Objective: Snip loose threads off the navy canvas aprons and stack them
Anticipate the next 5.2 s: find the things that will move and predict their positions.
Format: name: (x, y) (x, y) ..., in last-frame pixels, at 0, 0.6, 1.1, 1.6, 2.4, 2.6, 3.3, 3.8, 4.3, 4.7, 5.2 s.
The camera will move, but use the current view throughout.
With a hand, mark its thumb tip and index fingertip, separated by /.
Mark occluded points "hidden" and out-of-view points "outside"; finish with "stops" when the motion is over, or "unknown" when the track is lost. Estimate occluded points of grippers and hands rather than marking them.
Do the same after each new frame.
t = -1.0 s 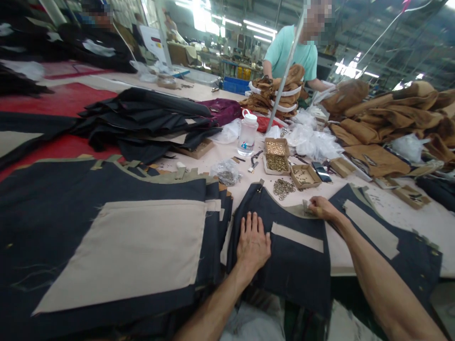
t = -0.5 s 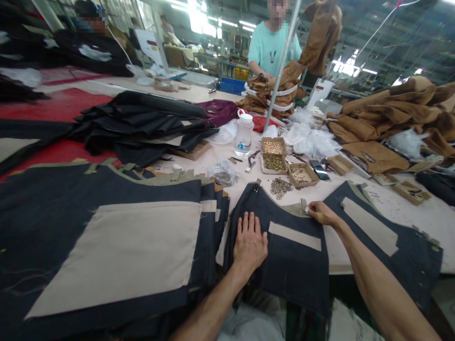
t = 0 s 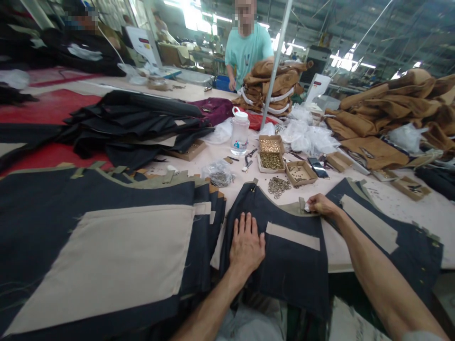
navy canvas apron with beige pocket: (279, 248) (280, 250) (277, 248) (281, 277) (146, 314) (132, 340) (256, 289) (263, 259) (262, 258) stops
left hand: (263, 234)/(256, 217) (263, 234)/(257, 217) (262, 235)/(256, 219) (295, 275)/(284, 248) outside/(30, 297) outside (223, 248)/(217, 223) (260, 251)/(255, 230) (258, 248)/(256, 225) (260, 247)/(257, 224) (262, 247)/(258, 224)
right hand: (309, 211)/(309, 210) (304, 212)/(311, 207) (312, 213)/(318, 209) (320, 273)/(320, 260) (273, 256)/(269, 238) (262, 267)/(258, 245) (305, 241)/(305, 238) (301, 213)/(303, 203) (291, 196)/(288, 185) (301, 197)/(297, 190) (307, 199)/(302, 196)

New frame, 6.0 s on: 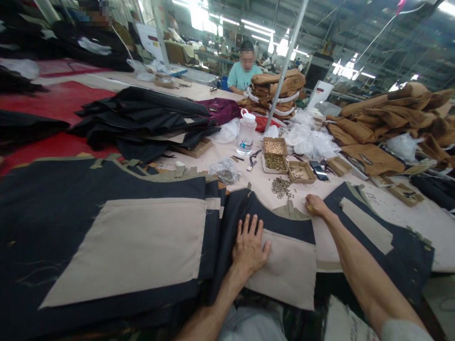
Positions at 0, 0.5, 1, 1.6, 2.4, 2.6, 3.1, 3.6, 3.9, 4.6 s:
right hand: (307, 204)/(306, 205) (297, 216)/(297, 218) (296, 216)/(297, 215) (292, 218)/(298, 210) (296, 200)/(298, 201) (296, 200)/(298, 202) (295, 214)/(295, 214) (294, 215)/(295, 214) (290, 215)/(296, 213) (299, 212)/(303, 211)

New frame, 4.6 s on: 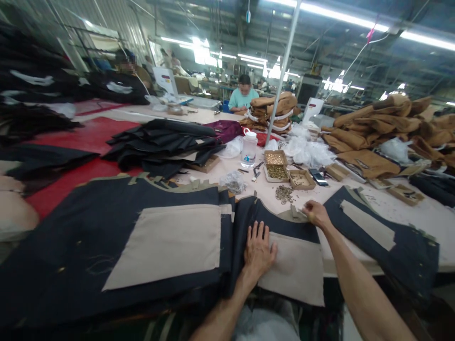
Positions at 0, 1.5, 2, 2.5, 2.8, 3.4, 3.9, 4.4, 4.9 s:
navy canvas apron with beige pocket: (277, 250) hidden hidden (143, 223) stops
navy canvas apron with beige pocket: (384, 237) (384, 237) (384, 237) (384, 237) (384, 237) (369, 220) (377, 206) (429, 207) (343, 233)

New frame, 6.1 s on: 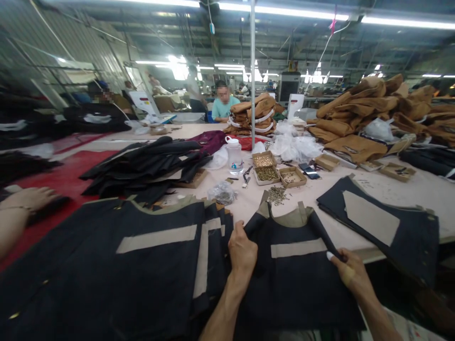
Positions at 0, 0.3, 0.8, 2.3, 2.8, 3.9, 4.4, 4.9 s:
navy canvas apron with beige pocket: (299, 270) (291, 256) (283, 244) (277, 245) (277, 245) (275, 240) (275, 246) (267, 249)
left hand: (242, 240)/(242, 221) (249, 236)/(246, 218) (267, 242)/(262, 225) (270, 243)/(262, 225) (272, 243)/(262, 225) (269, 244)/(261, 225) stops
right hand: (332, 253)/(334, 260) (326, 243)/(328, 237) (304, 226)/(305, 218) (304, 210)/(304, 212) (303, 210)/(303, 210) (293, 199)/(295, 199) (293, 198)/(292, 198) unknown

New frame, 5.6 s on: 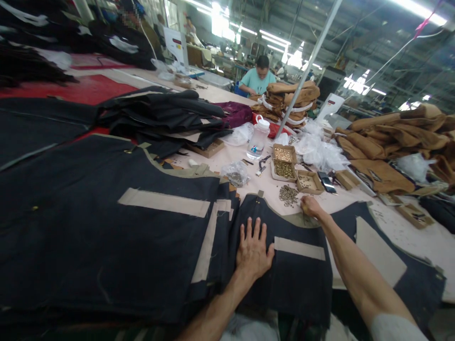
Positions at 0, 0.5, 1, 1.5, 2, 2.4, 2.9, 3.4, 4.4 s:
navy canvas apron with beige pocket: (285, 259) (285, 258) (286, 256) (286, 256) (285, 255) (290, 269) (289, 289) (318, 305) (282, 264)
left hand: (274, 245)/(267, 223) (275, 244)/(268, 223) (275, 243)/(269, 223) (274, 241)/(270, 220) (274, 242)/(269, 222) (279, 252)/(272, 234) (322, 326)/(316, 291) (307, 292)/(308, 269) (273, 240)/(272, 221)
right hand: (302, 203)/(302, 205) (310, 213)/(311, 216) (307, 217)/(310, 219) (305, 219)/(311, 216) (316, 218)/(319, 216) (337, 259)/(335, 260) (393, 329)/(357, 303) unknown

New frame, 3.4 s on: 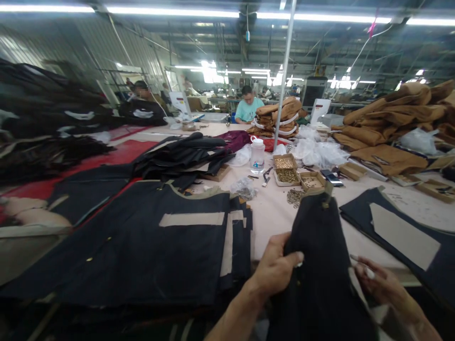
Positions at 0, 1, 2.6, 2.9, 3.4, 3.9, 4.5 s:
navy canvas apron with beige pocket: (320, 270) (301, 259) (298, 255) (300, 255) stops
left hand: (308, 260)/(309, 246) (287, 236)/(283, 220) stops

